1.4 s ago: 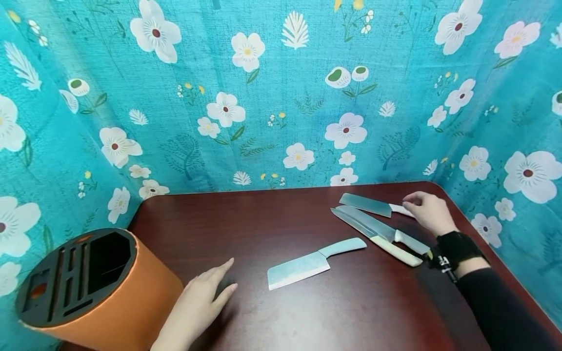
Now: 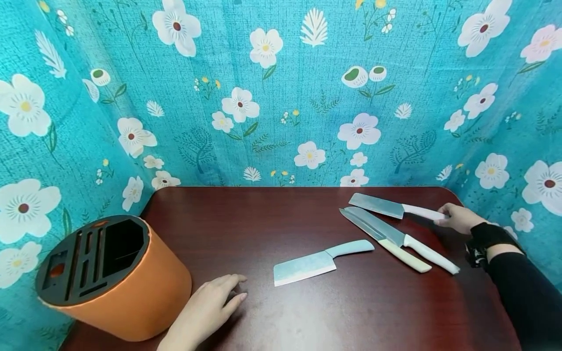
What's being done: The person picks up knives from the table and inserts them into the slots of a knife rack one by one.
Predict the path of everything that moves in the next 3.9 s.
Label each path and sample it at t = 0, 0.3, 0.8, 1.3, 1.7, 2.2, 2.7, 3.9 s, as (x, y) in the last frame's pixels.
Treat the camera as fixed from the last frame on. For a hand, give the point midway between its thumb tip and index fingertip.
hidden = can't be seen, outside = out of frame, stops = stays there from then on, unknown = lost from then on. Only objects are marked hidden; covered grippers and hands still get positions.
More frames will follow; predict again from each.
rectangular-blade knife with pale pink handle: (407, 209) (405, 201) (389, 175) (357, 175) (334, 183) (308, 210) (292, 254) (283, 264)
left hand: (241, 288) (242, 286) (253, 264) (256, 233) (261, 220) (274, 214) (291, 229) (287, 245)
right hand: (432, 218) (432, 201) (409, 156) (368, 147) (341, 156) (310, 179) (287, 229) (290, 239)

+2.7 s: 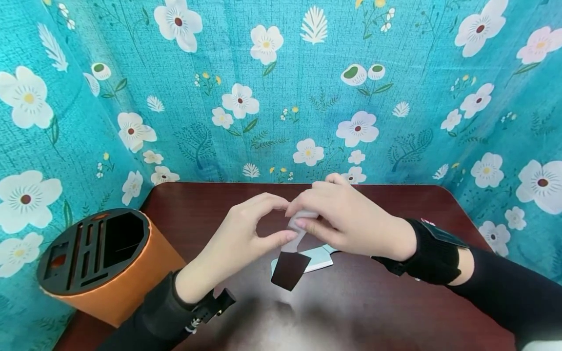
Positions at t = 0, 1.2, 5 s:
rectangular-blade knife with pale pink handle: (291, 246) (282, 257) (54, 229)
left hand: (290, 222) (285, 238) outside
right hand: (286, 222) (288, 232) (337, 284)

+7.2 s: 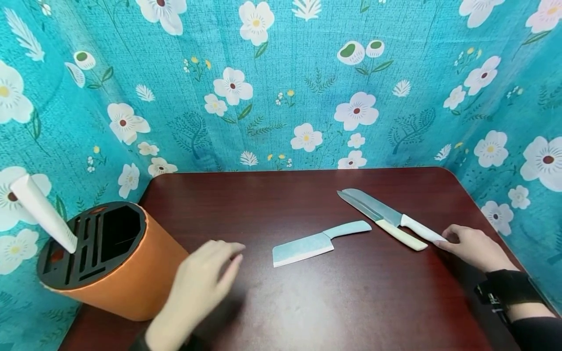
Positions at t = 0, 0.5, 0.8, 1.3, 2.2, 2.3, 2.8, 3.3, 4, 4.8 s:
santoku knife with white handle: (405, 220) (405, 221) (405, 219) (409, 209) (397, 171) (393, 168) (375, 168) (340, 198) (305, 262) (292, 270)
left hand: (235, 252) (276, 296) (275, 299) (271, 297) (267, 288) (265, 287) (267, 279) (281, 248) (304, 235) (297, 247)
right hand: (432, 242) (434, 244) (434, 241) (443, 224) (433, 152) (428, 147) (396, 130) (352, 154) (296, 234) (284, 240)

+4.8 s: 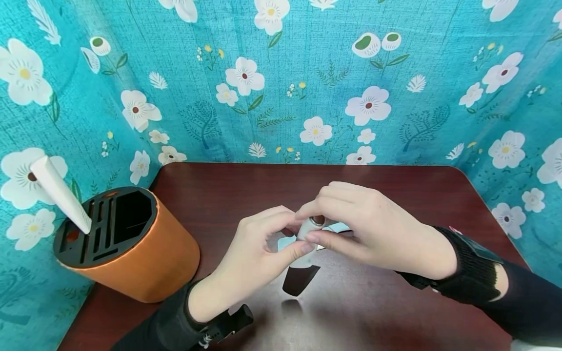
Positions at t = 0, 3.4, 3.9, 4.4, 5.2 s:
santoku knife with white handle: (302, 260) hidden hidden (67, 233) (83, 239)
right hand: (295, 230) (343, 250) (346, 250) (347, 248) (400, 224)

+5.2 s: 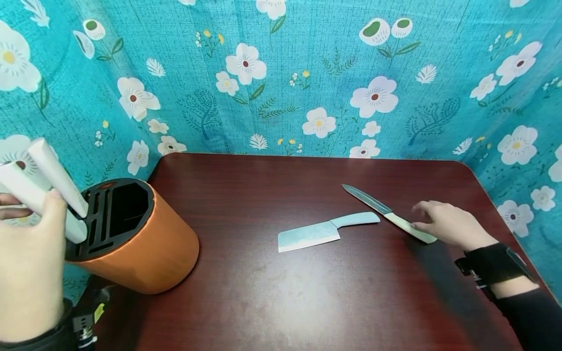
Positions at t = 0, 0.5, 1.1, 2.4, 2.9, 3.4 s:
slim knife with cream handle: (390, 216) (390, 216) (393, 219) (362, 169) (311, 222) (307, 241)
left hand: (18, 187) (112, 188) (263, 246) (252, 224) (290, 217) (309, 232)
right hand: (404, 221) (416, 241) (420, 240) (397, 160) (330, 195) (311, 219)

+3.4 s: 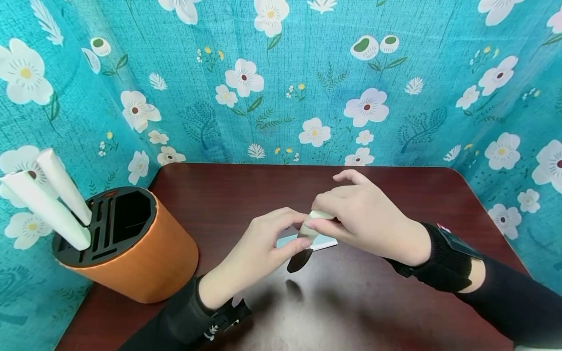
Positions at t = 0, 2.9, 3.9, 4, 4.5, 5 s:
slim knife with cream handle: (305, 241) (35, 171) (99, 207) stops
cleaver with light blue handle: (326, 241) (326, 241) (326, 241) (326, 241) (326, 241) (332, 228)
left hand: (307, 234) outside (40, 175) (46, 174) (198, 205) (258, 252)
right hand: (308, 221) (332, 266) (335, 262) (336, 258) (361, 223) (360, 221)

